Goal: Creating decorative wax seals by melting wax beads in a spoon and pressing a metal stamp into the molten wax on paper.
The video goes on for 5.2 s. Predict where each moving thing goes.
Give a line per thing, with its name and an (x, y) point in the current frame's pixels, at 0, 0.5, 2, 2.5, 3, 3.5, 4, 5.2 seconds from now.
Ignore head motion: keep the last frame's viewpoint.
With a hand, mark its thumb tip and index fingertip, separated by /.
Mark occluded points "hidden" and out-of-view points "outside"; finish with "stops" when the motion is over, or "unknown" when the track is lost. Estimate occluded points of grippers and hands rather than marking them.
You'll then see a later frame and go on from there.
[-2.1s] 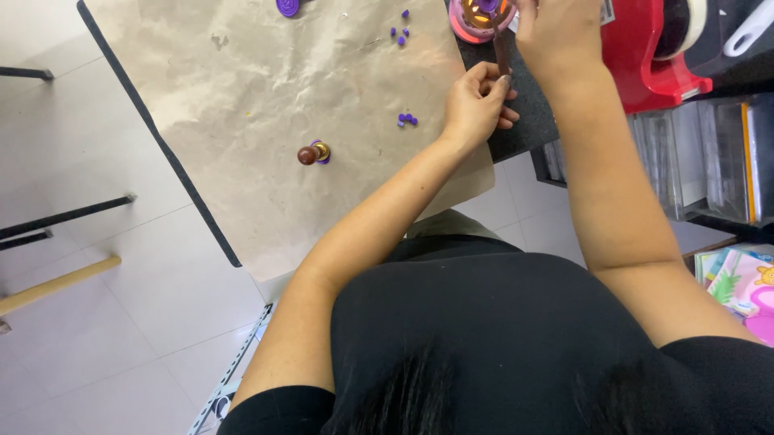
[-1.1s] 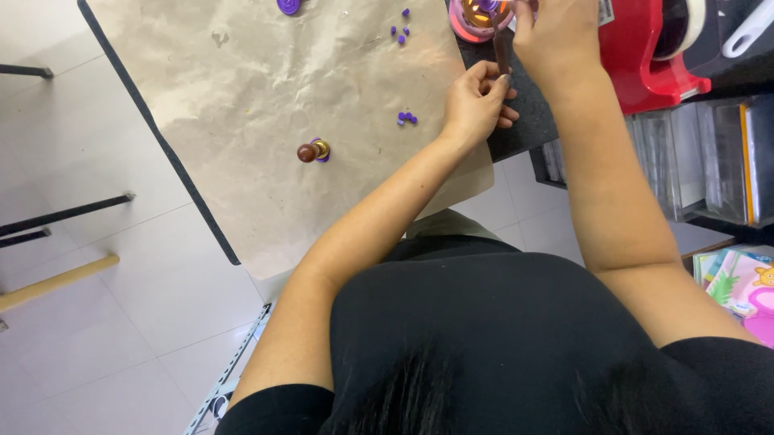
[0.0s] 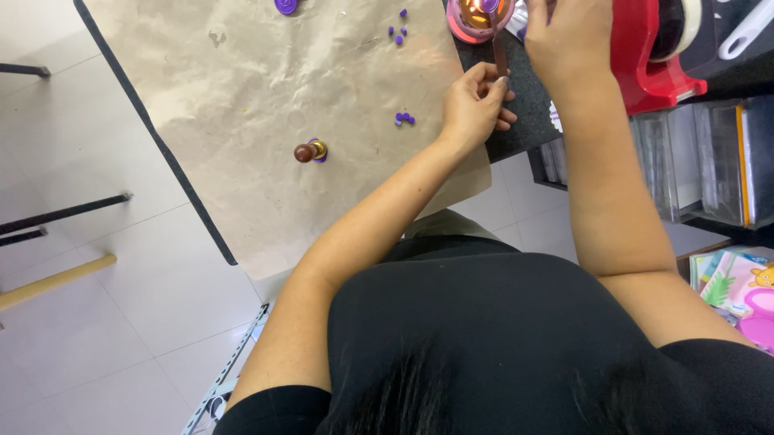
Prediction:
right hand: outside outside (525, 5)/(523, 6) unknown

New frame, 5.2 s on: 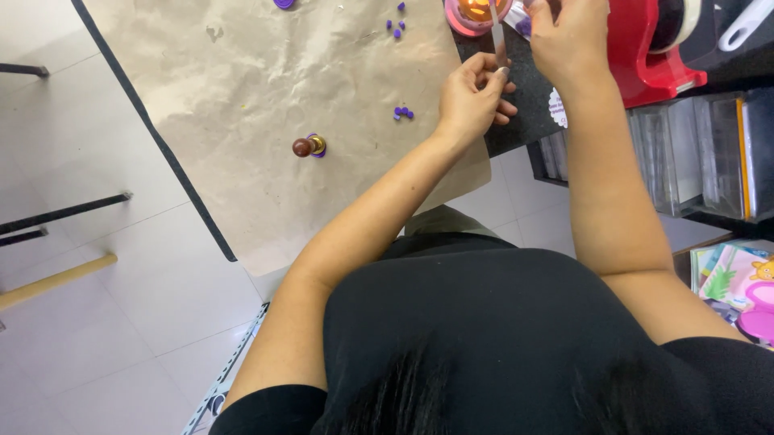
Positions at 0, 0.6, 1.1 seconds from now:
thin cotton swab stick: hidden (525, 96) (495, 128)
right hand: outside (548, 110)/(540, 108) (531, 106)/(519, 93)

